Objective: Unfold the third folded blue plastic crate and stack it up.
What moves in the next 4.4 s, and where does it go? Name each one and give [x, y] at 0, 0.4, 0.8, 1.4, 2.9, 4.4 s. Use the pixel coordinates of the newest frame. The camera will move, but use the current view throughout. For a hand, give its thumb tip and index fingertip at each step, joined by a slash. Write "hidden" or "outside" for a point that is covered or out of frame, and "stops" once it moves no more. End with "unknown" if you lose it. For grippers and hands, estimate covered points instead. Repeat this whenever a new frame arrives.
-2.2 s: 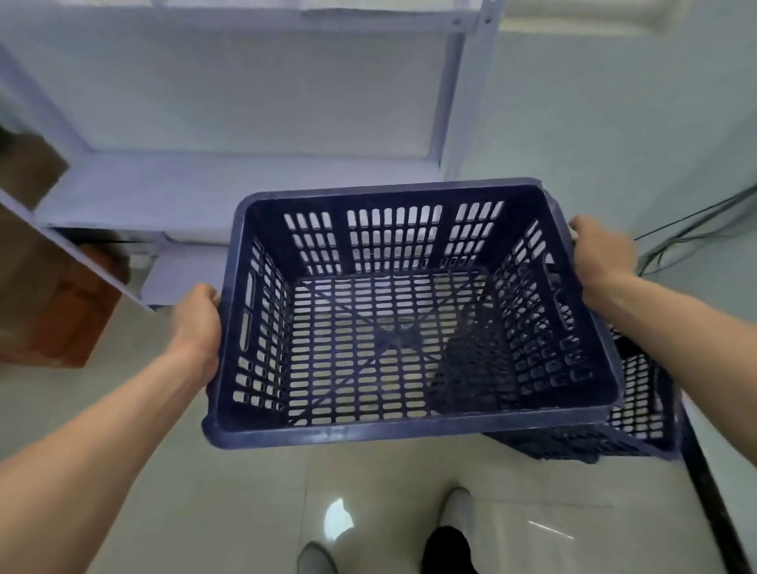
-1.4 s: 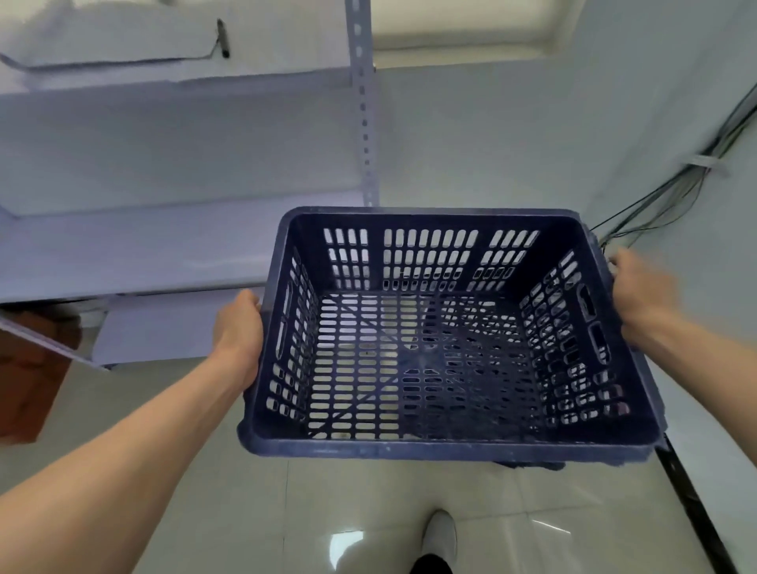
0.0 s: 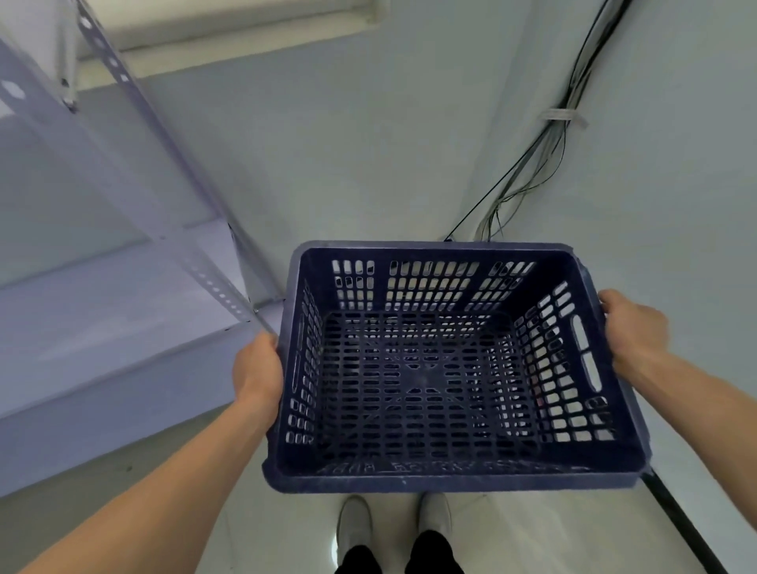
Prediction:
blue plastic crate: [440, 369] [449, 365] [458, 369] [460, 380] [467, 375] [685, 546]
left hand: [269, 345]/[271, 357] [274, 342]/[284, 359] [286, 309]/[294, 328] [325, 324]/[319, 342] [338, 301]/[308, 311] outside
right hand: [602, 293]/[591, 317] [587, 294]/[583, 311] [600, 280]/[593, 292] [589, 335]/[587, 351] [592, 323]/[604, 315] unknown

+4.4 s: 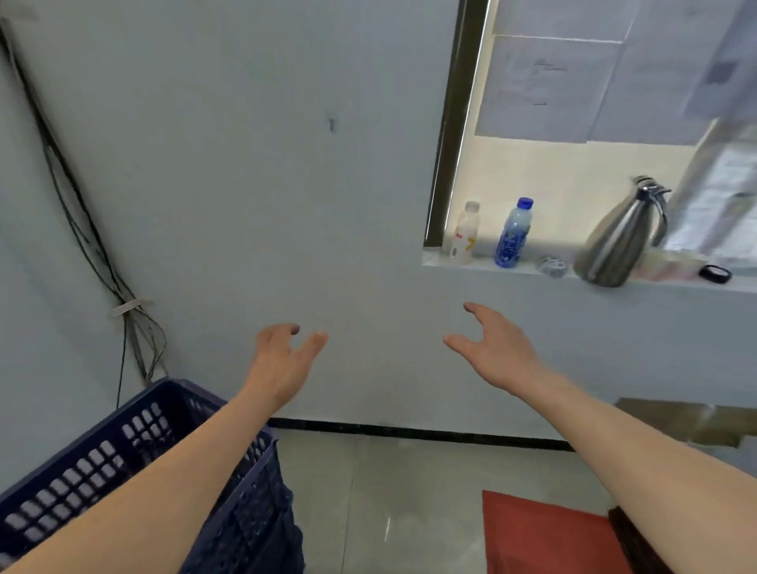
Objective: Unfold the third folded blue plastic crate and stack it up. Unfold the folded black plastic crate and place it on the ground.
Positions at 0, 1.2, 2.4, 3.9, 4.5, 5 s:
left hand: [321, 330]/[299, 327] outside/[734, 344] outside outside outside outside
right hand: [446, 334]/[465, 302] outside outside outside outside outside

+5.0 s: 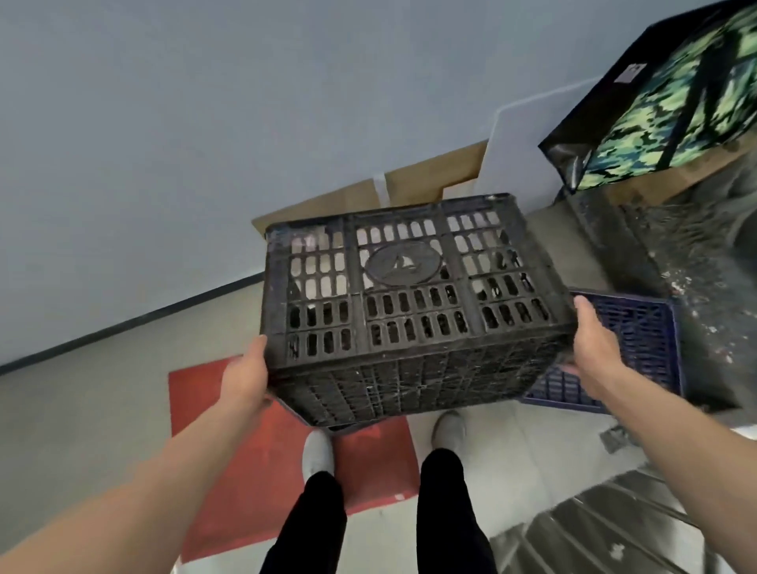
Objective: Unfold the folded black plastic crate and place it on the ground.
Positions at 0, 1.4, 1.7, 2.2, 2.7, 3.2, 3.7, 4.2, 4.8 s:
black plastic crate with oval logo: [416, 314] [399, 352] [371, 340] [380, 357] [274, 365] [35, 418] outside outside [3, 457]
left hand: [264, 336]/[277, 359] [204, 274]/[253, 305] [210, 322]/[242, 358] [226, 424]/[239, 415] [82, 503]/[98, 480] outside outside outside outside
right hand: [576, 294]/[559, 321] [547, 271]/[515, 300] [545, 303]/[495, 329] [480, 349]/[502, 354] [404, 266]/[389, 321] [57, 321]/[112, 362] outside outside [36, 422]/[47, 428]

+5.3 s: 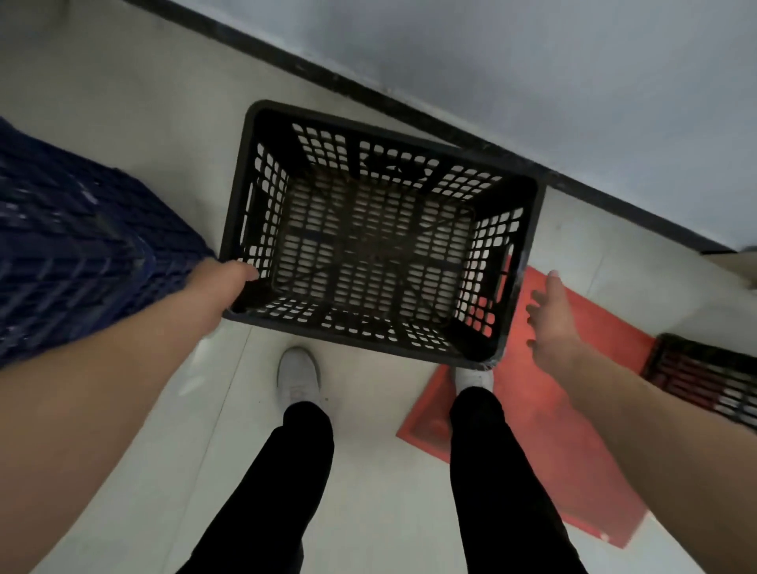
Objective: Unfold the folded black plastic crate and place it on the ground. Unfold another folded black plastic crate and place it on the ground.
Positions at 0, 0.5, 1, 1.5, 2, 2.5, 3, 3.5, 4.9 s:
black plastic crate with oval logo: [378, 239] [335, 212] stops
black plastic crate with grey rim: [707, 381] [707, 381] [707, 381] [707, 381] [707, 381] [707, 381] [684, 426] [641, 422] [656, 371]
left hand: [256, 270]/[237, 270] [277, 255]/[272, 272] unknown
right hand: [552, 271]/[528, 288] outside unknown

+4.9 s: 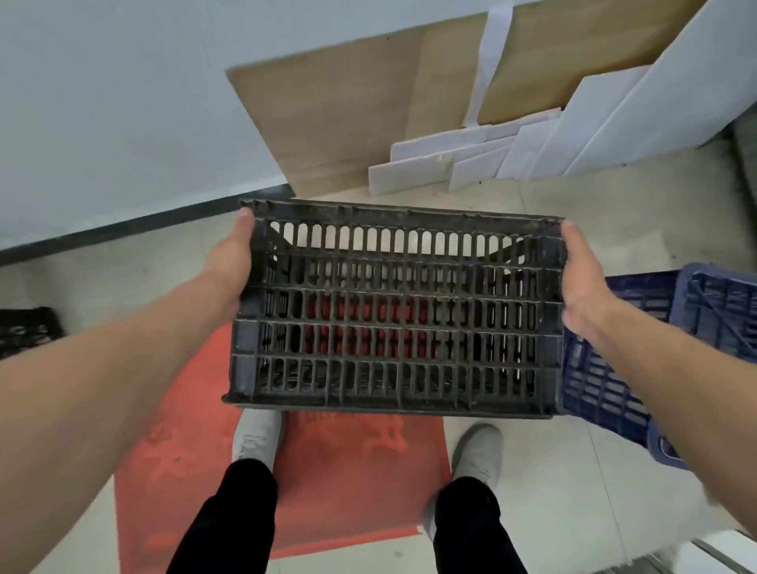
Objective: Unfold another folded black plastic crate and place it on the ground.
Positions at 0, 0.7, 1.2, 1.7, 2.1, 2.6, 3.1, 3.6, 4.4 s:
black plastic crate with grey rim: [397, 310] [395, 317] [392, 352] [398, 357] [370, 393] outside hidden hidden outside
left hand: [247, 199]/[280, 238] [238, 360]/[239, 359] [257, 378]/[248, 378] [240, 351]/[232, 334] outside unknown
right hand: [588, 222]/[548, 242] [577, 364]/[555, 372] [526, 375]/[541, 396] [552, 346]/[542, 375] outside/[713, 431] unknown

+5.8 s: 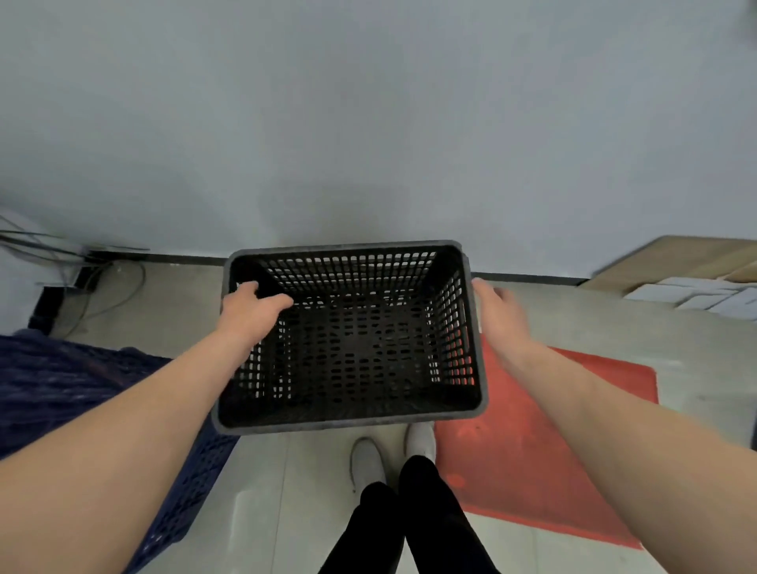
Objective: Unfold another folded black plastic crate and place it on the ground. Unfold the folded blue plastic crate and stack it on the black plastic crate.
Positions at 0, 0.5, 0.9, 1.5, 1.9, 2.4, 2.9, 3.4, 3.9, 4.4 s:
left hand: [292, 296]/[258, 283] [455, 283]/[413, 254] outside/[719, 289] outside outside outside outside outside outside outside
right hand: [475, 275]/[488, 286] [632, 297]/[641, 290] outside outside outside outside outside outside outside outside

